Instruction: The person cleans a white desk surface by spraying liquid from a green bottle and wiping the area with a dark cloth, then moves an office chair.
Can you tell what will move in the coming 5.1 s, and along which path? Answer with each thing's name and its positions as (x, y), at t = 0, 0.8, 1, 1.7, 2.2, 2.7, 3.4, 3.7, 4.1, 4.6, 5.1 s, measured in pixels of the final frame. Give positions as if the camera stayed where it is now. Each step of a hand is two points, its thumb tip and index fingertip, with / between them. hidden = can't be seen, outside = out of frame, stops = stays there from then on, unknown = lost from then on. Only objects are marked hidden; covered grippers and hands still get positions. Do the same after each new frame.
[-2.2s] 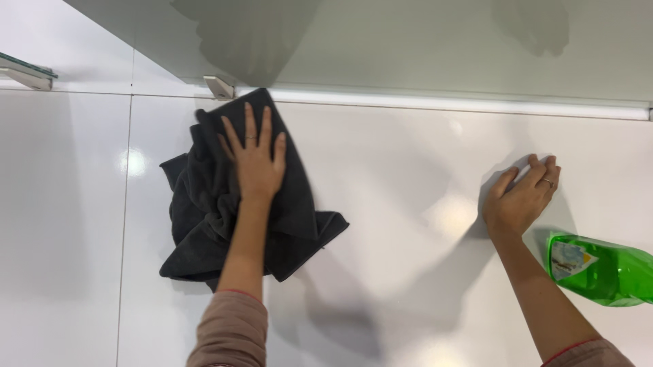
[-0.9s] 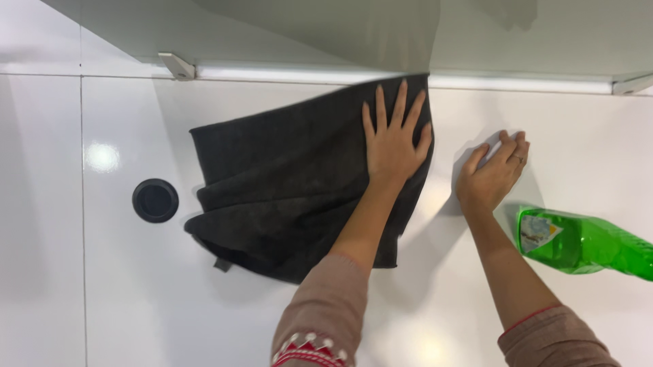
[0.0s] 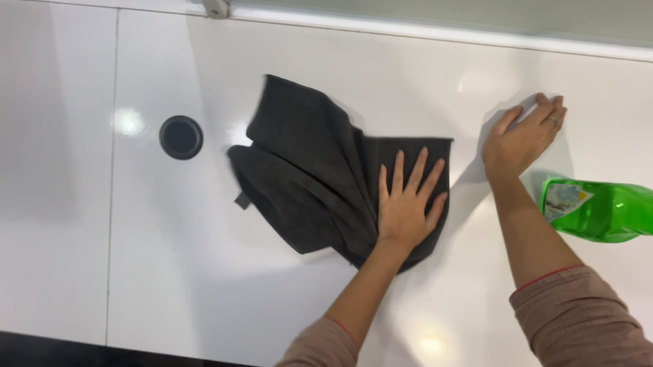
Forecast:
dark gray cloth: (337, 178) (340, 173) (330, 173) (227, 164) (226, 161) (217, 160) (263, 205) (291, 232) (297, 232) (300, 261) (304, 240)
left hand: (444, 194)/(442, 159) (443, 186)/(438, 153) (423, 180)/(416, 147) (273, 164)/(257, 131) (269, 158)/(252, 137) (264, 156)/(247, 135) (363, 222)/(353, 189) (405, 238)/(395, 204) (414, 243)/(410, 212) (407, 293)/(404, 261) (411, 227)/(406, 194)
right hand: (520, 111)/(541, 97) (491, 182)/(516, 163) (491, 183)/(516, 164) (506, 190)/(531, 172) (512, 177)/(536, 159) (509, 179)/(534, 160) (483, 193)/(508, 175) (476, 200)/(499, 182) (481, 206)/(499, 188) (467, 244)/(477, 223) (468, 240)/(478, 218)

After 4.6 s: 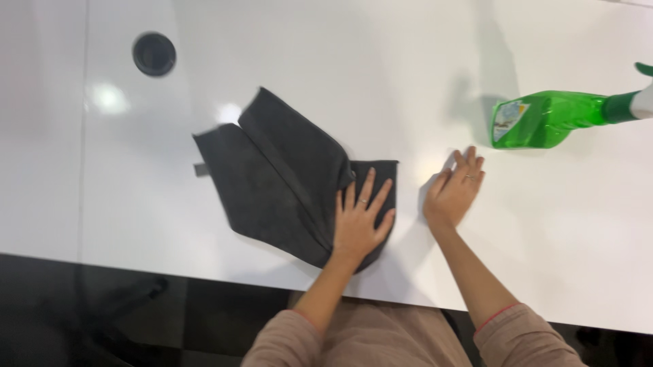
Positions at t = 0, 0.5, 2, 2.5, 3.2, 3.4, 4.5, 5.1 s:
dark gray cloth: (296, 181) (300, 164) (301, 202) (302, 213) (236, 193) (167, 191) (303, 216) (287, 210)
left hand: (391, 211)/(388, 181) (397, 154)/(392, 122) (380, 265)/(383, 234) (366, 259)/(366, 227) (276, 213)/(267, 180) (216, 198)/(199, 168) (409, 237)/(409, 205) (389, 203)/(393, 172)
right hand: (447, 171)/(456, 153) (447, 168)/(457, 149) (448, 151)/(455, 131) (427, 238)/(454, 220) (446, 244)/(459, 223) (448, 244)/(460, 224) (465, 230)/(458, 210) (468, 210)/(506, 186)

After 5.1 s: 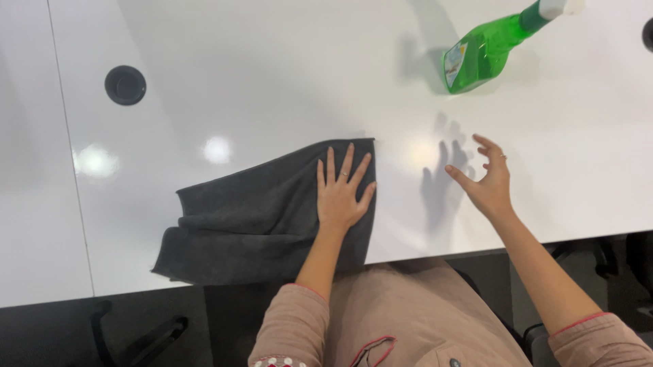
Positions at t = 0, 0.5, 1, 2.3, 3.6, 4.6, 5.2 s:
dark gray cloth: (281, 216) (258, 211) (262, 205) (262, 199) (266, 207) (260, 201) (264, 207)
green spray bottle: (500, 43) (500, 43) (486, 78) (413, 161) (447, 303) (478, 167) (486, 249)
left hand: (374, 184)/(369, 154) (336, 144)/(330, 114) (334, 135)/(327, 106) (342, 133)/(320, 93) (342, 135)/(318, 96) (333, 140)/(312, 102) (333, 140)/(309, 103)
right hand: (448, 170)/(476, 138) (443, 107)/(505, 49) (457, 79)/(497, 35) (400, 158)/(406, 141) (422, 280)/(428, 272) (451, 167)/(454, 149) (460, 236)/(465, 224)

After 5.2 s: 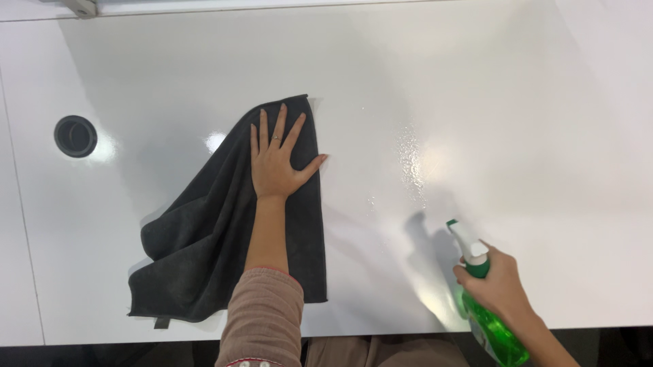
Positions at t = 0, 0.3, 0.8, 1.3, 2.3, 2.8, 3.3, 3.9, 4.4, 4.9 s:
dark gray cloth: (245, 224) (242, 219) (242, 221) (240, 220) (238, 221) (249, 193) (240, 168) (255, 134) (301, 118) (307, 114)
green spray bottle: (485, 298) (522, 256) (605, 168) (645, 153) (543, 175) stops
left hand: (326, 157)/(302, 115) (325, 155)/(302, 113) (321, 153)/(298, 112) (322, 146)/(298, 107) (301, 139)/(298, 113) (294, 108)/(286, 84) (297, 67)/(282, 40) (357, 58)/(343, 26) (421, 49)/(413, 13) (415, 46)/(413, 11)
right hand: (458, 271)/(464, 257) (497, 237)/(505, 213) (590, 160)/(642, 139) (592, 162)/(639, 149) (495, 66)/(510, 39) (486, 75)/(498, 49) (455, 94)/(469, 68) (428, 92)/(442, 65) (426, 89)/(432, 58) (442, 85)/(445, 55)

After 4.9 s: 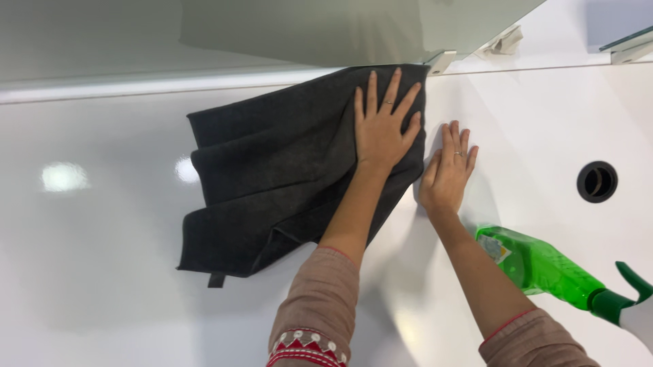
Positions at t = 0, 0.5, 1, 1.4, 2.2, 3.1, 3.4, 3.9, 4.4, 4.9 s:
dark gray cloth: (301, 168) (281, 164) (230, 156) (223, 193) (266, 234) (255, 237) (249, 241) (249, 237) (248, 236) (274, 218)
green spray bottle: (561, 277) (561, 277) (561, 277) (561, 277) (561, 277) (515, 247) (560, 193) (572, 190) stops
left hand: (416, 115)/(416, 83) (354, 118)/(354, 85) (279, 118)/(278, 84) (282, 167)/(278, 134) (356, 214)/(349, 181) (364, 203)/(356, 170) (357, 209)/(349, 175) (357, 205)/(348, 171) (357, 203)/(349, 169) (384, 170)/(374, 136)
right hand: (440, 155)/(445, 126) (443, 152)/(450, 124) (443, 152)/(451, 124) (442, 151)/(450, 124) (434, 153)/(430, 131) (445, 242)/(487, 233) (491, 203)/(536, 199) (460, 224)/(502, 229) (448, 215)/(468, 201) (453, 215)/(469, 201)

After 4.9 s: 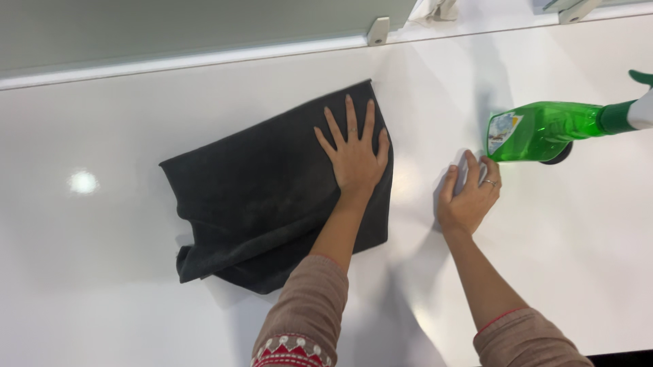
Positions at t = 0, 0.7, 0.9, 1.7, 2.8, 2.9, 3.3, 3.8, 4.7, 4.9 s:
dark gray cloth: (286, 192) (296, 162) (294, 163) (276, 232) (259, 220) (242, 222) (161, 256) (179, 313) (277, 280) (277, 278)
left hand: (382, 134)/(370, 102) (389, 98)/(381, 65) (389, 115)/(380, 84) (375, 231)/(365, 199) (313, 224)/(299, 193) (294, 225)/(278, 195) (206, 259)/(190, 229) (254, 317)/(232, 289) (390, 283)/(381, 249) (389, 272)/(380, 240)
right hand: (453, 168)/(468, 153) (446, 173)/(460, 157) (445, 173)/(459, 157) (414, 158)/(429, 143) (414, 223)/(436, 205) (416, 224)/(435, 205) (415, 222)/(436, 204) (416, 219)/(436, 201) (428, 189)/(435, 169) (431, 198)/(430, 173)

